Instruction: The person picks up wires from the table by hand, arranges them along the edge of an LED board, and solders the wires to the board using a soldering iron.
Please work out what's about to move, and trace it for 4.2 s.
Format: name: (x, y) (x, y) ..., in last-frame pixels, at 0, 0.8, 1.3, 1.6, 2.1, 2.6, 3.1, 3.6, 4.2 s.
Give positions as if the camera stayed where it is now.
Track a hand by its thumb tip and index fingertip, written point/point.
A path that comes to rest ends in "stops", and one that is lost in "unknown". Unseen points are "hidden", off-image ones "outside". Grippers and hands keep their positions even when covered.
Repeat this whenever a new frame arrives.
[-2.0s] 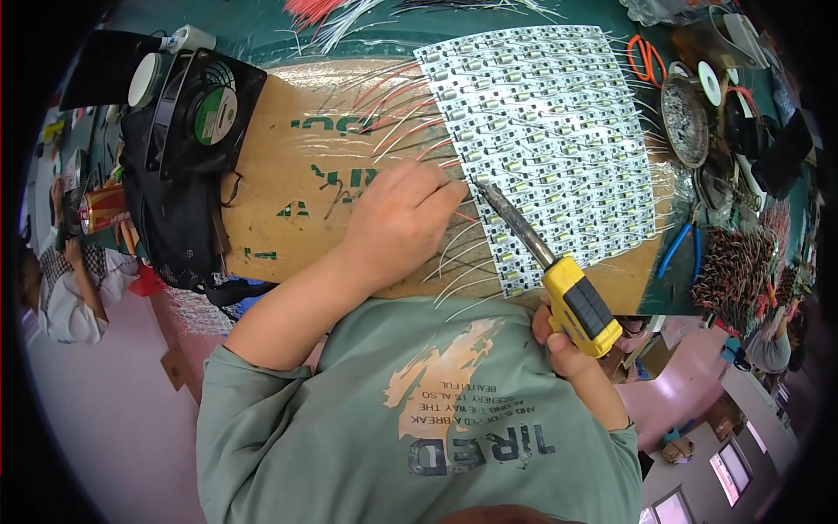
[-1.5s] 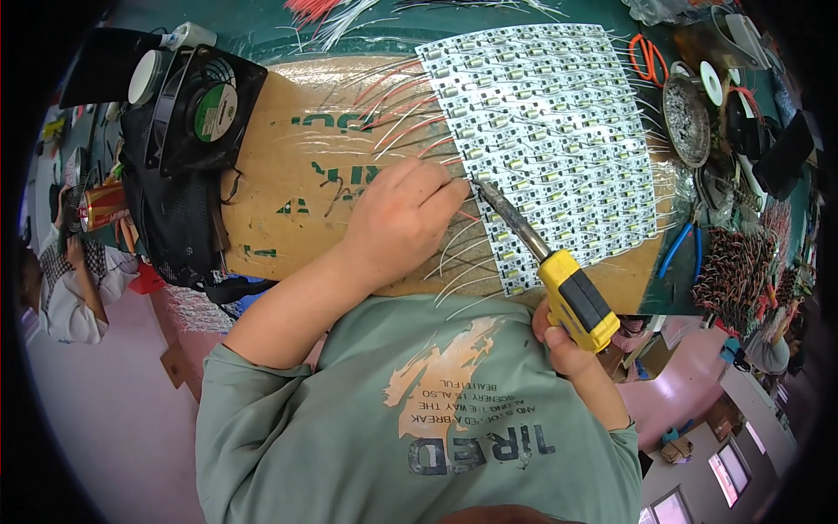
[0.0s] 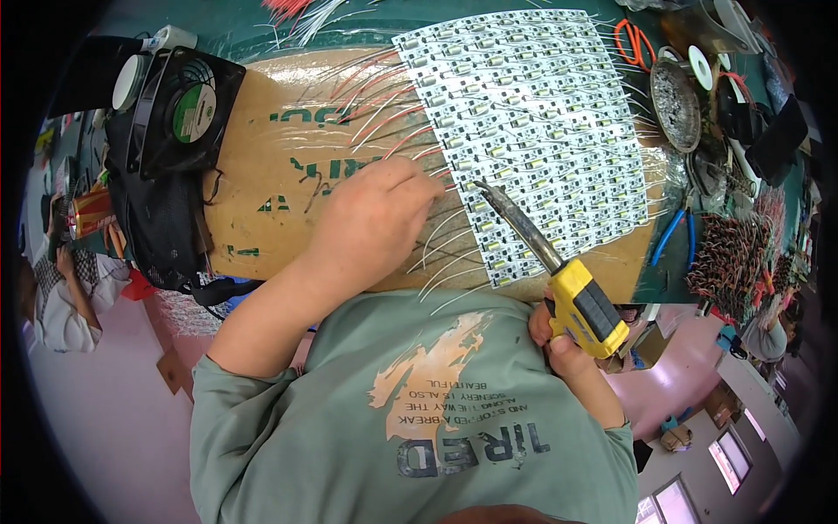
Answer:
yellow soldering iron: (571, 282) (558, 282) (578, 286) (681, 256) (666, 226) (661, 227) (663, 226) (603, 279) (560, 305)
short red wire: (445, 190) (455, 192) (453, 191) (452, 189) (421, 180) (421, 180) (421, 180) hidden hidden
small bunch of red wires: hidden hidden hidden hidden hidden hidden outside (465, 226) (455, 220)
left hand: (424, 203)/(435, 190) (431, 214)/(452, 199) (433, 214)/(453, 199) (432, 213)/(454, 201) (349, 22)/(345, 17) outside outside (432, 227)/(445, 216) (423, 239)/(445, 224)
right hand: (551, 351)/(541, 285) (530, 337)/(533, 321) (557, 344)/(551, 314) (643, 309)/(644, 245) (642, 272)/(633, 225) (632, 270)/(628, 221) (631, 272)/(628, 219) (584, 336)/(577, 273) (534, 355)/(540, 350)

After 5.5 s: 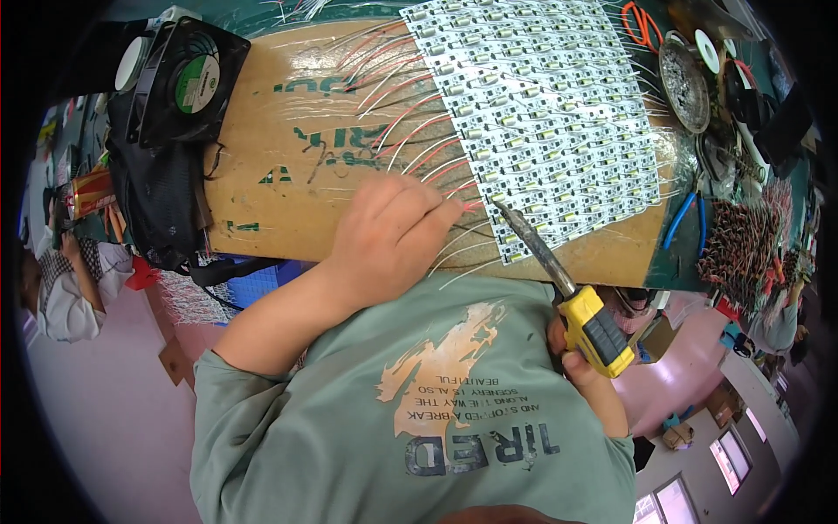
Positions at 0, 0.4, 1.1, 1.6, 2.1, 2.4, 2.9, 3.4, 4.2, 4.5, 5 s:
yellow soldering iron: (581, 307) (575, 304) (576, 301) (588, 314) (575, 318) (572, 316) (573, 316) (576, 318) (574, 313) (576, 314) (580, 324)
small bunch of red wires: (470, 206) (473, 212) (473, 210) (472, 210) (479, 228) (477, 228) (478, 229) (478, 228) (478, 227) (478, 227) (444, 241)
left hand: (435, 227)/(451, 205) (437, 230)/(461, 213) (437, 227)/(461, 211) (444, 229)/(460, 211) (447, 246)/(463, 232) (447, 247)/(463, 234) (441, 241)/(469, 229) (441, 239)/(467, 227) (441, 239)/(465, 228) (441, 239)/(465, 228) (405, 262)/(430, 244)
right hand: (556, 354)/(559, 346) (548, 349)/(555, 347) (546, 349)/(553, 343) (565, 364)/(565, 351) (554, 363)/(557, 353) (548, 362)/(554, 352) (547, 364)/(552, 354) (552, 367)/(554, 354) (547, 363)/(553, 353) (549, 364)/(552, 352) (553, 371)/(554, 356)

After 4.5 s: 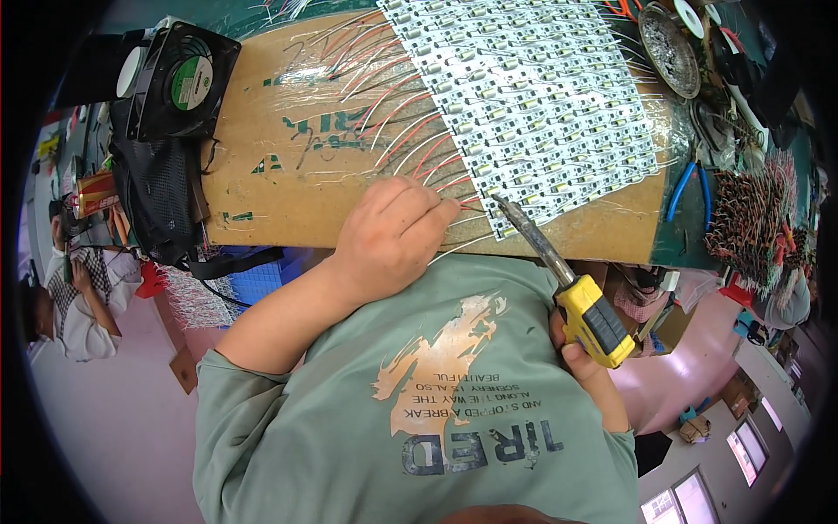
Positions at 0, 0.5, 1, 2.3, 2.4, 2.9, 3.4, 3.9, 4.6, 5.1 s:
yellow soldering iron: (580, 295) (586, 307) (579, 312) (578, 314) (579, 314) (584, 324) (574, 327) (571, 322) (607, 322) (738, 162)
small bunch of red wires: (469, 204) (432, 218) (484, 220) (480, 221) (479, 221) (435, 249) (488, 236) (486, 236) (489, 238) hidden
left hand: (433, 221)/(455, 206) (394, 241)/(418, 221) (452, 245)/(477, 226) (450, 239)/(472, 227) (449, 238)/(471, 226) (401, 271)/(431, 244) (456, 253)/(484, 241) (457, 254)/(482, 242) (459, 254)/(485, 244) (464, 253)/(483, 226)
right hand: (554, 348)/(558, 337) (560, 356)/(561, 342) (554, 360)/(557, 346) (550, 363)/(556, 348) (553, 364)/(556, 348) (558, 368)/(560, 356) (552, 369)/(559, 357) (550, 365)/(557, 357) (588, 370)/(577, 323) (718, 192)/(709, 172)

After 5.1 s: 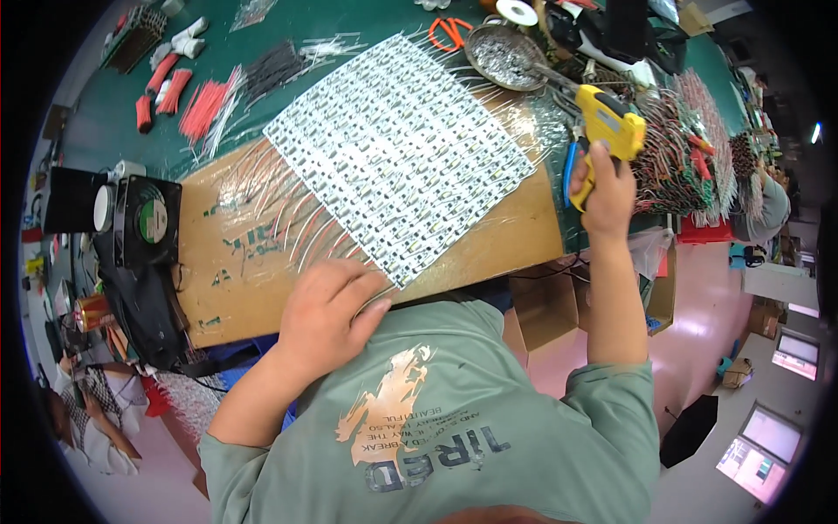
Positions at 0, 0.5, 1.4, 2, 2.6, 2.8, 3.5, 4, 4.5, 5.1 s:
yellow soldering iron: (601, 114) (580, 102) (573, 107) stops
thin metal rod: hidden hidden hidden hidden (467, 304) (470, 297) (458, 292) (441, 275) (419, 255) (385, 270)
left hand: (379, 308)/(381, 282) (347, 225)/(342, 174) (328, 206)/(319, 171) (332, 208)/(321, 180) (335, 204)/(323, 173) (335, 203)/(320, 167) (331, 200)/(317, 160) (334, 203)/(319, 153) stops
right hand: (602, 153)/(592, 141) (584, 117)/(566, 135) (638, 92)/(637, 86) (686, 124)/(686, 114) (502, 342)/(503, 331) (504, 339)/(506, 329) (477, 319)/(481, 307) (453, 295)/(460, 291) (435, 276)/(442, 272) (399, 299)/(405, 296)

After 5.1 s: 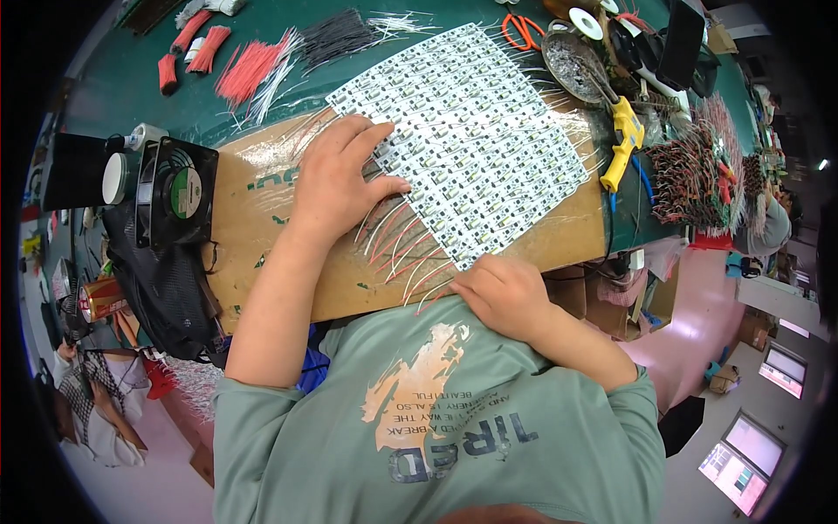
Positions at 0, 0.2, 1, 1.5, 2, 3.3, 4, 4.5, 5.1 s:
thin metal rod: (446, 257) (472, 227) (450, 205) (423, 166) (395, 141) (356, 137) (354, 139) (662, 107) hidden
left hand: (400, 185)/(389, 128) (397, 185)/(387, 127) (393, 178)/(375, 118) (389, 172)/(364, 112) (391, 173)/(361, 97) (384, 163)/(341, 85) (375, 161)/(339, 79) (370, 175)/(327, 90) (367, 175)/(330, 92)
right hand: (459, 286)/(467, 283) (493, 264)/(497, 257) (477, 241)/(482, 238) (450, 197)/(458, 196) (421, 179)/(427, 178) (379, 154)/(387, 150) (379, 146)/(384, 147) (676, 124)/(676, 119) (674, 102)/(671, 98)

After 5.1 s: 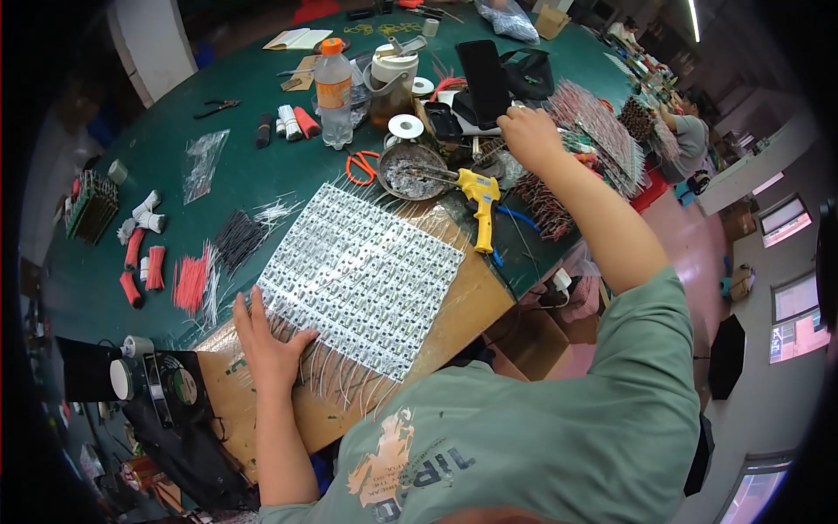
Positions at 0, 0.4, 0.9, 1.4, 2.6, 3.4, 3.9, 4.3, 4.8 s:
yellow soldering iron: (475, 186) (471, 189) (503, 177) (500, 166) (458, 192) (450, 197) stops
left hand: (304, 337)/(250, 289) (306, 338)/(252, 295) (257, 313)/(223, 296) (222, 283)/(217, 275) (211, 233)/(209, 230) (222, 233)/(221, 233) (222, 227)/(217, 225) (224, 237)/(218, 233) (219, 237)/(216, 234)
right hand: (509, 132)/(506, 130) (478, 216)/(501, 211) (500, 219)/(509, 205) (495, 204)/(494, 183) (448, 237)/(450, 230) (444, 241)/(444, 221) stops

